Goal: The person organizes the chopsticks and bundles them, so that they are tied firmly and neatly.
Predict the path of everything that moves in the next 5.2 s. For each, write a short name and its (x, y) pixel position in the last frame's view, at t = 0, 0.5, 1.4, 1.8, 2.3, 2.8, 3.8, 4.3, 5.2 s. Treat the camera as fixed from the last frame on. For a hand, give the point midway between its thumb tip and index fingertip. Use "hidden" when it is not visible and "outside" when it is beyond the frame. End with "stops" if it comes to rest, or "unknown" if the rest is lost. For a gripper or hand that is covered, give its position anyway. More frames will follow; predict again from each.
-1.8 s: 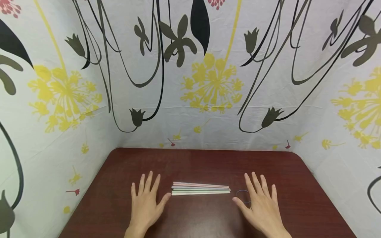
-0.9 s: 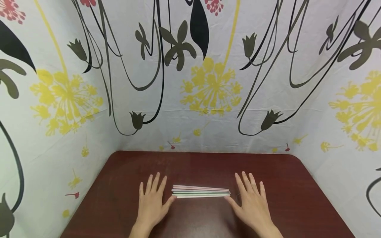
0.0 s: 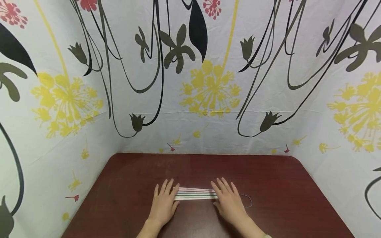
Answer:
bunch of pastel chopsticks: (201, 194) (200, 193) (201, 195) (200, 197) (200, 198) (201, 199) (198, 199) (197, 198) (195, 200)
right hand: (216, 193) (215, 192) (216, 196) (214, 196) (214, 198) (214, 201) (212, 203) (223, 182) (222, 182)

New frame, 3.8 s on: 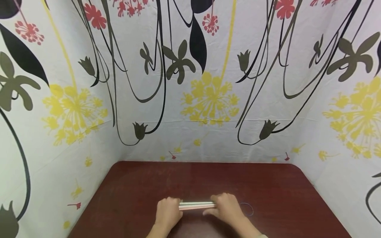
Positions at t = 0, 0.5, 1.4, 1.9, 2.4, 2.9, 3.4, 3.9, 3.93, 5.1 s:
bunch of pastel chopsticks: (199, 206) (198, 204) (195, 205) (197, 204) (199, 202) (191, 201) (191, 202) (187, 199) (186, 199) (183, 191)
blue rubber band: (246, 210) (246, 210) (246, 210) (246, 210) (246, 210) (244, 209) (243, 209) (234, 203) (234, 203) (210, 196)
left hand: (183, 208) (185, 205) (186, 205) (185, 202) (184, 201) (177, 200) (176, 198) (173, 196) (173, 196) (170, 189)
right hand: (213, 210) (223, 187) (222, 187) (234, 179) (237, 178) (237, 189) (248, 207) (237, 198) (236, 197) (212, 213)

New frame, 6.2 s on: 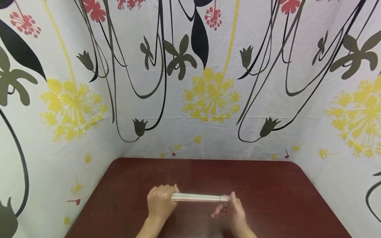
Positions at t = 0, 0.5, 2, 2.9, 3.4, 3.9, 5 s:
bunch of pastel chopsticks: (193, 198) (185, 191) (188, 184) (192, 197) (194, 195) (191, 191) (200, 195)
blue rubber band: (221, 200) (213, 192) (215, 190) (219, 199) (224, 194) (220, 190) (214, 196)
right hand: (228, 199) (220, 197) (221, 193) (217, 198) (227, 199) (228, 192) (215, 198)

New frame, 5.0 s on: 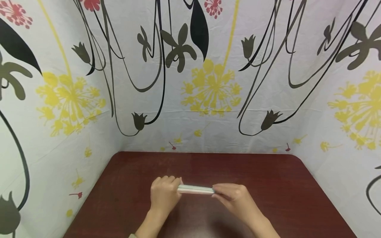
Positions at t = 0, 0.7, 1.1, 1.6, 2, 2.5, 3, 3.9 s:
bunch of pastel chopsticks: (199, 190) (201, 190) (204, 190) (203, 187) (205, 189) (207, 192) (203, 187) (201, 187)
blue rubber band: (214, 191) (209, 190) (206, 190) (210, 187) (207, 189) (204, 188) stops
left hand: (179, 182) (182, 182) (186, 184) (185, 181) (188, 182) (190, 185) (187, 184) (186, 188)
right hand: (215, 193) (211, 192) (208, 193) (211, 188) (206, 190) (203, 192) (215, 188) (220, 188)

